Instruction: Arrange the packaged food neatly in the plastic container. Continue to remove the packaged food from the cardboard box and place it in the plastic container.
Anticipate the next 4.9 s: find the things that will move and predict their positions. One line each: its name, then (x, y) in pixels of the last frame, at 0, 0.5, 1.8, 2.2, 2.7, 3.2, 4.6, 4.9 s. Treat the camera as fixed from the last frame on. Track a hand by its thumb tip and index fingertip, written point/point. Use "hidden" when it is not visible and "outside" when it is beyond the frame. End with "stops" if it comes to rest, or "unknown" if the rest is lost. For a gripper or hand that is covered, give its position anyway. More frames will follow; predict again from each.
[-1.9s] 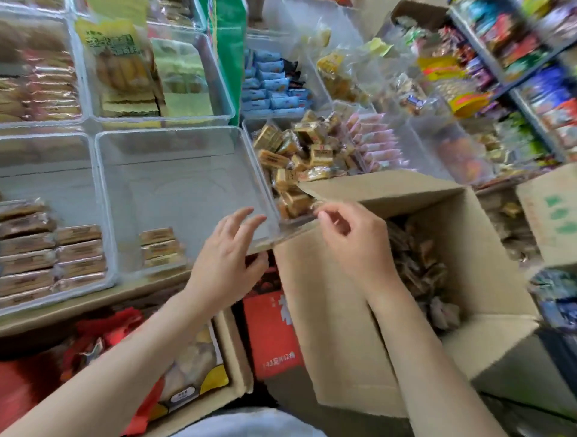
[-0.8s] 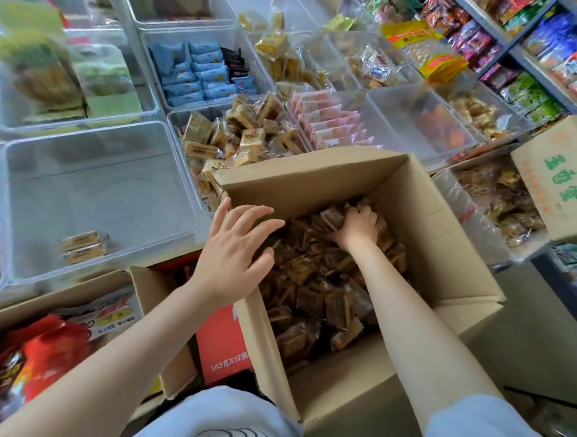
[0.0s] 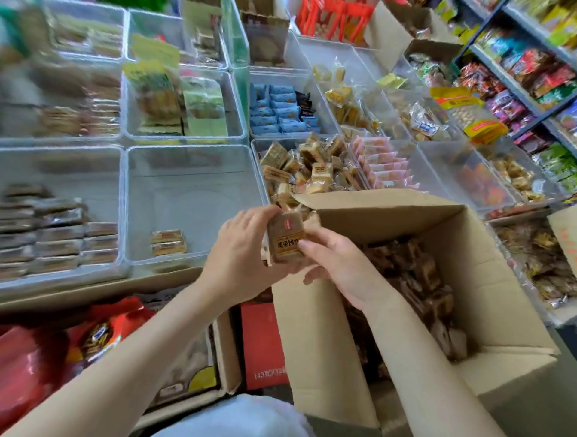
open cardboard box with flaps: (410, 302) (410, 302) (410, 302) (410, 302) (393, 295) (397, 291) (399, 285) (399, 285)
brown wrapped snack cake: (286, 238) (123, 197) (98, 218) stops
golden wrapped snack cake: hidden hidden hidden hidden hidden (346, 268) (184, 206) (174, 226)
left hand: (298, 262)/(281, 214) (62, 240)/(45, 229) (55, 239)/(51, 236) (289, 262)/(287, 237) (339, 279)/(341, 236) (342, 280)/(343, 237) (135, 267)/(118, 234) (140, 269)/(117, 233)
right hand: (300, 239)/(289, 234) (127, 210)/(132, 197) (117, 226)/(124, 234) (348, 234)/(339, 241) (353, 281)/(347, 272) (349, 261)/(348, 267) (179, 211)/(178, 199) (169, 226)/(161, 223)

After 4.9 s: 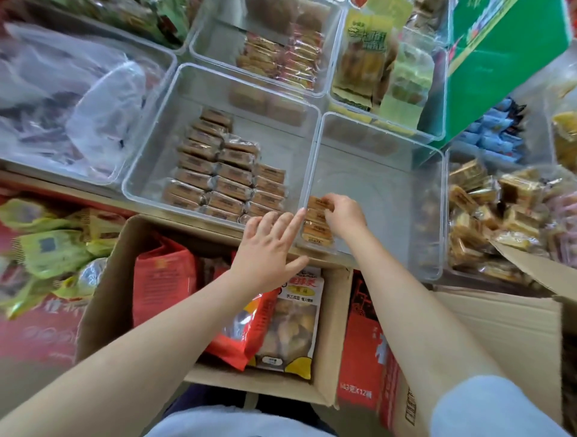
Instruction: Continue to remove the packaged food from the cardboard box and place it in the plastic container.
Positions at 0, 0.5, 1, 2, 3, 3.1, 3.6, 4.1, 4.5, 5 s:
open cardboard box with flaps: (505, 360) (505, 360) (505, 360) (510, 388) (536, 384) stops
wrapped snack cake with green label: hidden hidden hidden hidden (433, 260) (399, 250) (341, 181) (321, 193) (323, 195) (331, 179)
left hand: (308, 252)/(300, 206) (299, 257)/(303, 204) (526, 373)/(528, 310) (559, 398)/(567, 339) (459, 290)/(488, 231) (416, 275)/(438, 217) (305, 226)/(289, 191) (304, 227)/(289, 193) (307, 225)/(290, 192) (510, 351)/(496, 291)
right hand: (329, 209)/(320, 200) (336, 217)/(333, 196) outside (450, 323)/(439, 306) (483, 304)/(481, 272) (434, 284)/(431, 256) (350, 188)/(345, 172) (314, 203)/(319, 180) (318, 216)/(321, 187) outside

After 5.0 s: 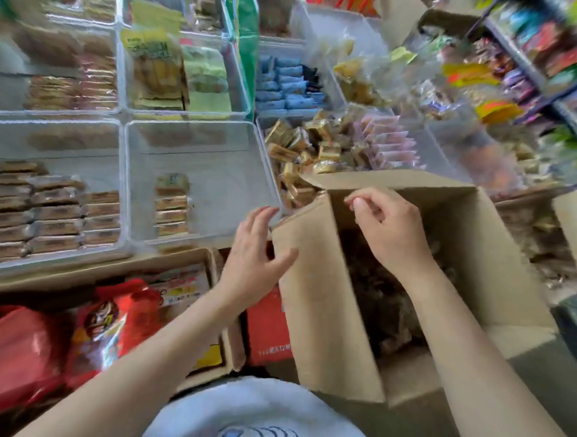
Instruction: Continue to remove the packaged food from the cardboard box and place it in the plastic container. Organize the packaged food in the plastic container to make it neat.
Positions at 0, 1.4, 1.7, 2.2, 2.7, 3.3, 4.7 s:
open cardboard box with flaps: (419, 288) (405, 274) (398, 263) (398, 263) (398, 263) (398, 263) (393, 276)
brown wrapped snack cake: hidden (358, 241) (362, 235) (216, 233) (63, 165) (84, 195) hidden
left hand: (295, 243)/(276, 204) (359, 276)/(349, 223) (366, 255)/(363, 214) (214, 204)/(205, 228) (22, 222)/(17, 226) (26, 222)/(18, 228) (359, 278)/(353, 246)
right hand: (359, 200)/(345, 200) (372, 232)/(358, 225) (379, 225)/(350, 225) (220, 219)/(217, 221) (75, 175)/(78, 161) (97, 191)/(97, 180) (367, 267)/(360, 268)

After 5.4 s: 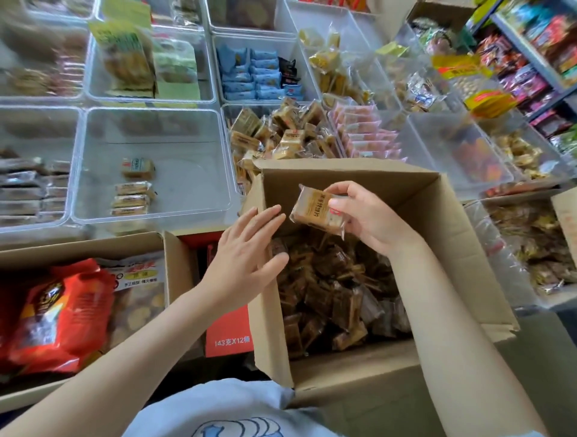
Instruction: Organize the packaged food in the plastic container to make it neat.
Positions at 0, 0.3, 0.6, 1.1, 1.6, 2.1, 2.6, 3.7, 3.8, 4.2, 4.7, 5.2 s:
open cardboard box with flaps: (370, 275) (362, 250) (362, 250) (362, 250) (362, 250) (362, 250) (362, 250) (367, 273) (359, 271) stops
brown wrapped snack cake: (320, 210) (234, 196) (82, 197) (26, 131) (75, 172) (53, 163) (64, 154) stops
brown wrapped snack cake: hidden hidden hidden hidden hidden hidden hidden (327, 261) (313, 236) (128, 199) outside (10, 146)
left hand: (287, 251)/(286, 211) (204, 193)/(204, 173) (54, 194)/(46, 163) outside outside outside (66, 214)/(85, 209) (292, 273)/(287, 213) (288, 277)/(285, 207) (97, 177)/(113, 186) outside outside
right hand: (327, 202)/(322, 195) (237, 192)/(236, 173) (82, 198)/(75, 180) (17, 131)/(22, 121) (52, 158)/(62, 161) (24, 151)/(47, 150) (154, 162)/(152, 169) (320, 245)/(325, 243) (318, 218)/(315, 217) (149, 157)/(156, 197) outside (9, 148)/(8, 137)

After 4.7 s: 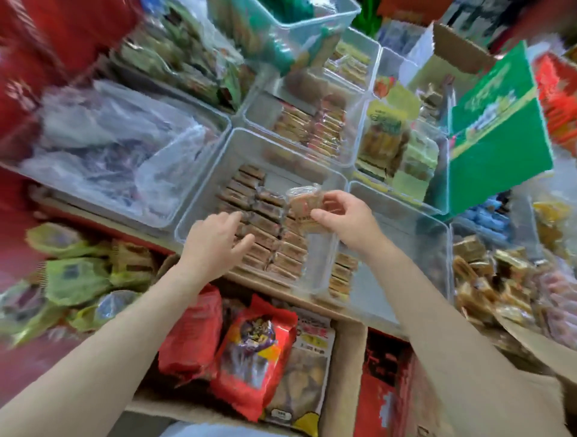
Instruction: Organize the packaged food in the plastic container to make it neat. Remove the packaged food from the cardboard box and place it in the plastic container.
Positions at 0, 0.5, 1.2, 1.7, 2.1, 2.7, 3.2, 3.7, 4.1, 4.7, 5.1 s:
open cardboard box with flaps: (509, 396) (509, 396) (509, 396) (509, 396) (509, 396) outside outside outside stops
brown wrapped snack cake: (306, 205) (280, 184) (262, 193) (262, 194) (275, 194) stops
brown wrapped snack cake: hidden hidden hidden hidden hidden hidden hidden outside (415, 358) (302, 175) (276, 182)
left hand: (252, 235)/(238, 220) (242, 237)/(230, 226) (240, 234)/(231, 224) (240, 237)/(231, 232) (258, 244)/(244, 233) outside outside outside (435, 361)/(417, 333) (241, 226)/(228, 218) (237, 231)/(228, 227)
right hand: (312, 213)/(315, 202) (282, 187)/(283, 176) (255, 186)/(265, 189) (251, 201)/(271, 182) (301, 247)/(299, 238) outside outside outside (423, 367)/(415, 350) (305, 184)/(308, 172) (287, 187)/(282, 178)

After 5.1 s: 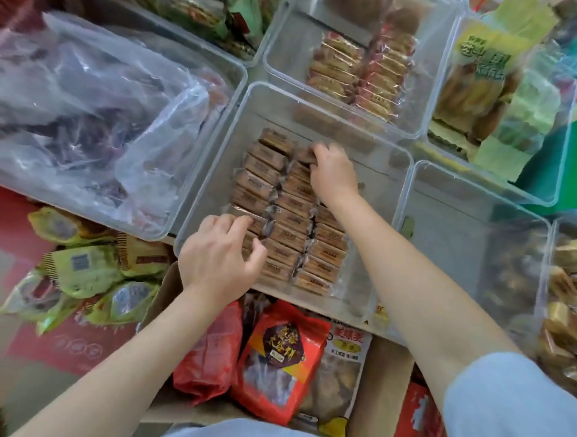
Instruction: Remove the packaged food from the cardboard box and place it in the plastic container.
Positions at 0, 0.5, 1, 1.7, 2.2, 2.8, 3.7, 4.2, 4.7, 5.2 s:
open cardboard box with flaps: outside outside outside outside outside (550, 432) (550, 432) (550, 432) hidden hidden
brown wrapped snack cake: hidden hidden hidden hidden hidden outside (460, 325) (377, 174) (376, 165) (376, 158)
left hand: (253, 238)/(244, 227) (253, 238)/(245, 229) (327, 292)/(321, 274) outside outside outside (411, 351)/(397, 273) (330, 266)/(307, 230) (325, 263)/(302, 239) (351, 206)/(349, 171)
right hand: (322, 163)/(315, 149) (301, 179)/(315, 157) (494, 359)/(475, 358) outside outside outside (474, 345)/(477, 320) (389, 189)/(394, 173) (363, 185)/(361, 163) (381, 176)/(394, 157)

